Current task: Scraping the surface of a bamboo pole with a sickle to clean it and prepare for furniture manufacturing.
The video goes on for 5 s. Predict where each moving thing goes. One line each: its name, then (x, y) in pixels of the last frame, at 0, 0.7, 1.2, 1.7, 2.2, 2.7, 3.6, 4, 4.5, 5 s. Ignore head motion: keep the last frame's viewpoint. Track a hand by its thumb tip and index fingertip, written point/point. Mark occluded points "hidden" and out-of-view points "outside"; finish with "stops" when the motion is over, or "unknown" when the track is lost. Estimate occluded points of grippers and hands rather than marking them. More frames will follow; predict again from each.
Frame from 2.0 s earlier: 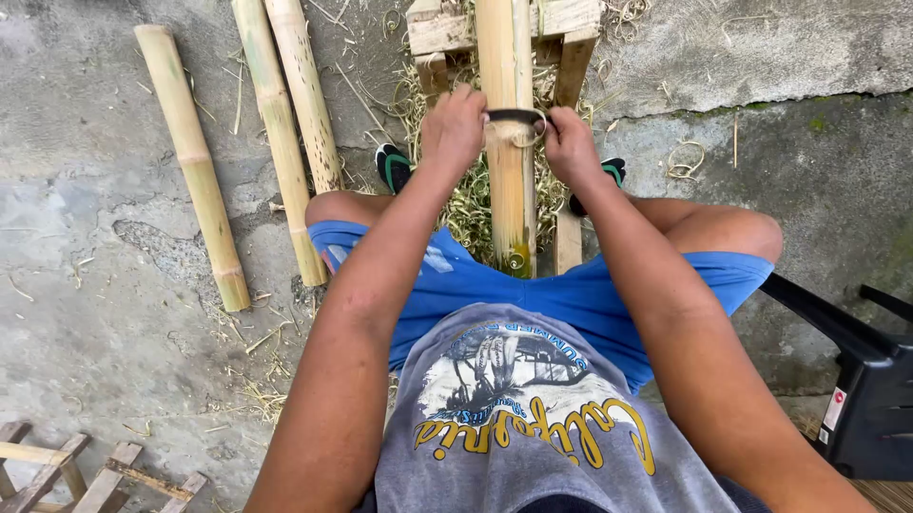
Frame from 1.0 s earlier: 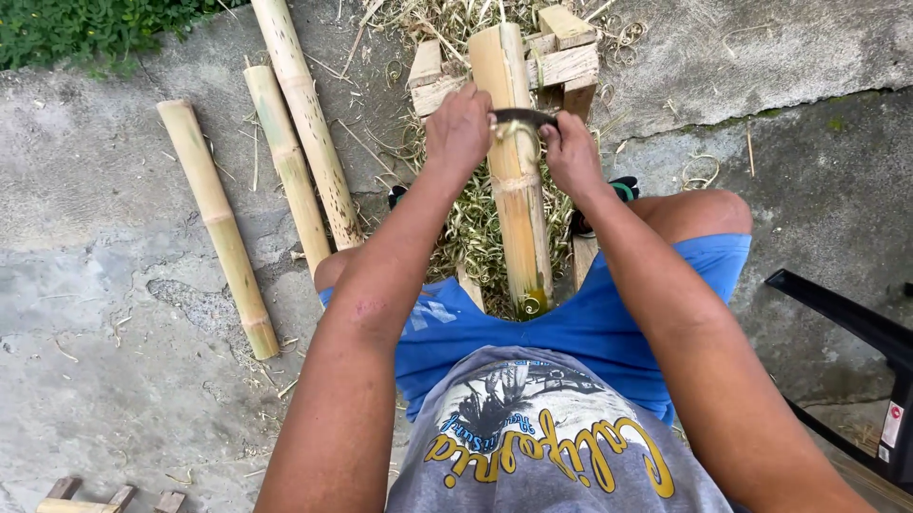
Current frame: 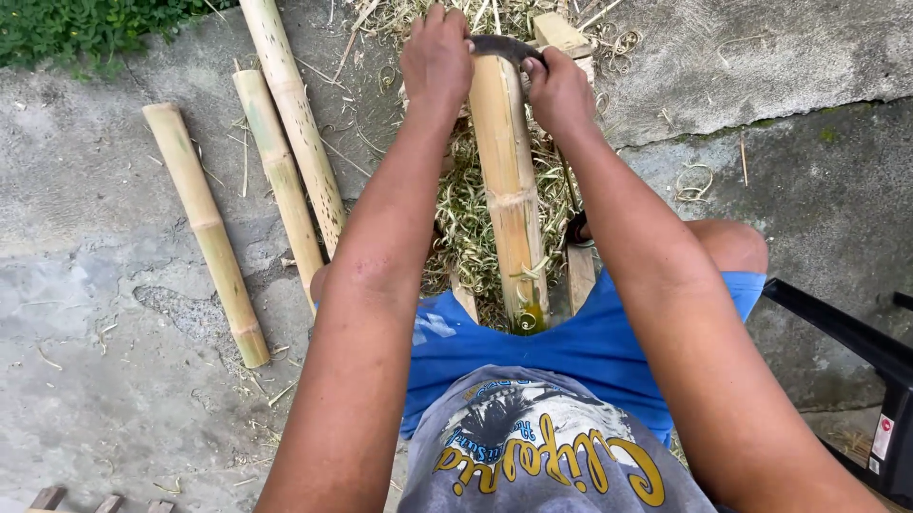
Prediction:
curved sickle: (514, 48) (526, 117) (537, 214) (503, 107) (533, 231) (532, 187) (537, 190) (530, 199) (524, 146) (522, 80)
left hand: (468, 43)/(459, 47) (484, 107)/(474, 114) (497, 226)/(491, 224) (454, 95)/(450, 102) (493, 242)/(486, 239) (493, 178)/(482, 180) (500, 181)/(490, 183) (488, 194)/(479, 197) (486, 140)/(475, 137) (484, 75)/(471, 72)
right hand: (528, 58)/(537, 77) (541, 123)/(552, 137) (550, 224)/(559, 226) (526, 100)/(535, 107) (548, 236)/(559, 241) (546, 199)/(557, 209) (551, 198)/(558, 208) (547, 207)/(557, 218) (538, 154)/(545, 164) (534, 96)/(538, 111)

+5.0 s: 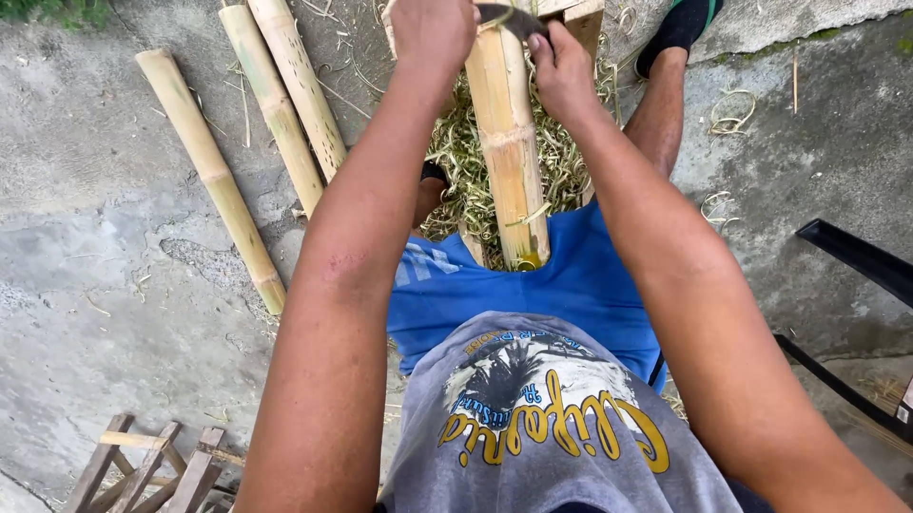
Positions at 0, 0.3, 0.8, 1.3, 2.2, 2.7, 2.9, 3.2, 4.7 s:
curved sickle: (519, 20) (533, 134) (526, 80) (529, 90) (537, 216) (522, 69) outside (524, 21) (519, 3)
left hand: (475, 16)/(461, 14) (490, 119)/(485, 116) (481, 69)/(471, 70) (481, 84)/(472, 89) (496, 209)/(488, 208) (483, 66)/(466, 69) unknown
right hand: (534, 37)/(539, 55) (547, 147)/(555, 161) (543, 103)/(549, 112) (544, 115)/(549, 130) (554, 216)/(563, 220) (540, 80)/(554, 94) (526, 18)/(539, 34) (540, 36)/(550, 54) (538, 22)/(538, 49)

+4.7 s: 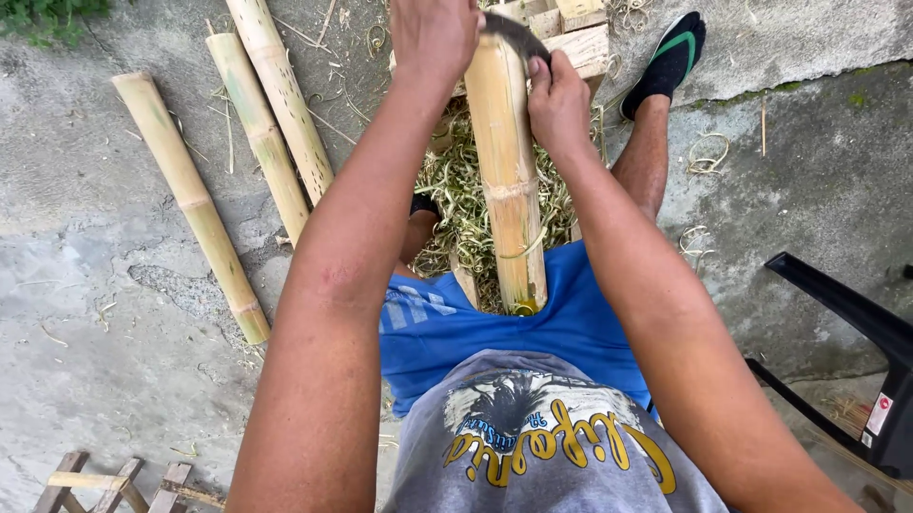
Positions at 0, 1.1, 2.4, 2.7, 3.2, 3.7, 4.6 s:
curved sickle: (521, 37) (519, 19) (532, 144) (531, 154) (503, 104) (525, 252) (621, 167)
right hand: (539, 56)/(537, 80) (538, 40)/(543, 64) (552, 153)/(566, 163) (553, 160)/(571, 168) (525, 112)/(543, 117) (541, 258)/(554, 261) (617, 197)/(597, 208)

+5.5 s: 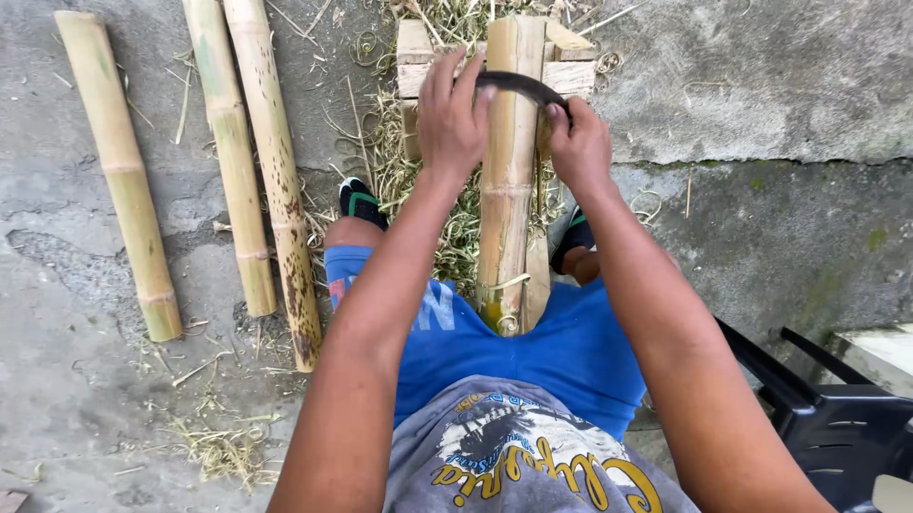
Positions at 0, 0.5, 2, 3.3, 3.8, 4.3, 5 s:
curved sickle: (531, 87) (536, 12) hidden (544, 185) (528, 285) (535, 197) (526, 285)
left hand: (491, 92)/(480, 71) outside/(472, 21) (481, 23)/(474, 38) (502, 174)/(495, 177) (489, 277)/(484, 277) (495, 190)/(488, 193) (487, 281)/(479, 282)
right hand: (555, 106)/(562, 125) (555, 23)/(566, 36) (577, 44)/(582, 47) (563, 195)/(576, 204) (546, 287)/(560, 294) (556, 207)/(569, 215) (542, 294)/(557, 302)

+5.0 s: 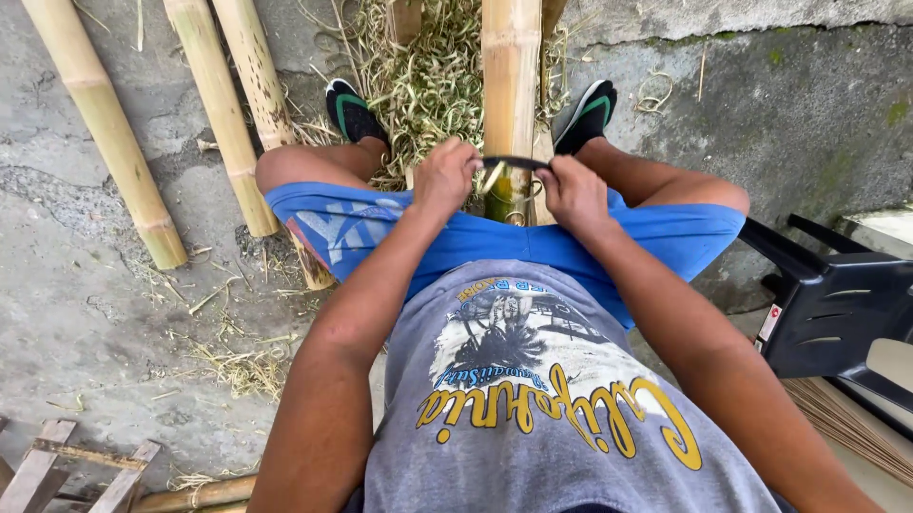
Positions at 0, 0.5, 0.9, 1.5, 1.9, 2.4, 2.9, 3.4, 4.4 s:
curved sickle: (522, 162) (528, 55) (524, 73) (525, 53) (521, 24) (512, 204) (515, 24) (514, 82) (513, 41)
left hand: (480, 161)/(472, 163) (482, 55)/(472, 59) (481, 65)/(471, 74) (477, 48)/(467, 56) (474, 22)/(465, 23) (464, 201)/(463, 207) (466, 23)/(456, 26) (472, 80)/(460, 89) (469, 44)/(454, 49)
right hand: (539, 171)/(556, 179) (551, 64)/(565, 74) (546, 82)/(562, 93) (545, 61)/(560, 72) (541, 35)/(560, 51) (528, 201)/(540, 205) (532, 34)/(549, 45) (534, 87)/(547, 105) (529, 48)/(546, 59)

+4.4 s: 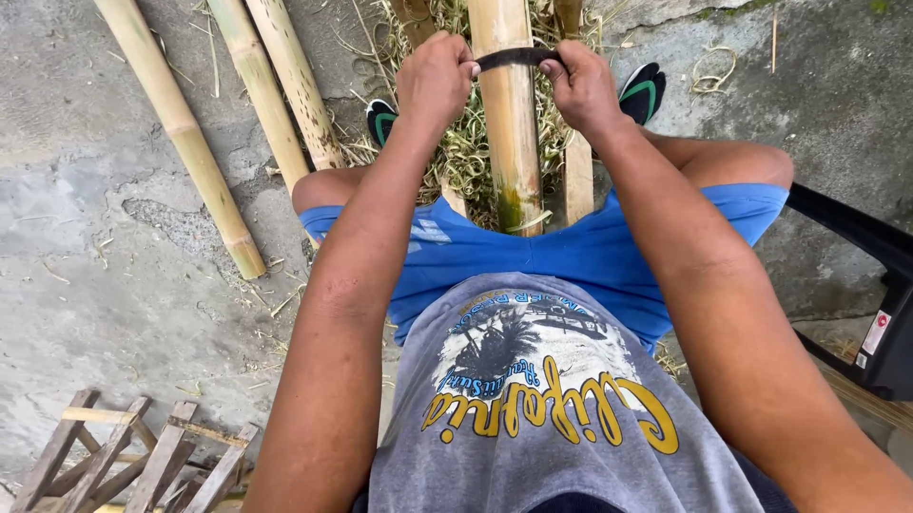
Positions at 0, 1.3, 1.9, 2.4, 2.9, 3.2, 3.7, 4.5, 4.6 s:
curved sickle: (524, 56) (527, 105) (540, 116) (534, 65) (527, 8) outside (536, 170) outside outside
left hand: (476, 67)/(462, 73) (479, 111)/(470, 120) (490, 129)/(485, 131) outside outside outside (490, 167)/(484, 172) unknown
right hand: (542, 60)/(564, 68) (547, 113)/(566, 123) (558, 120)/(574, 121) outside outside outside/(564, 3) (557, 179)/(567, 188) outside outside

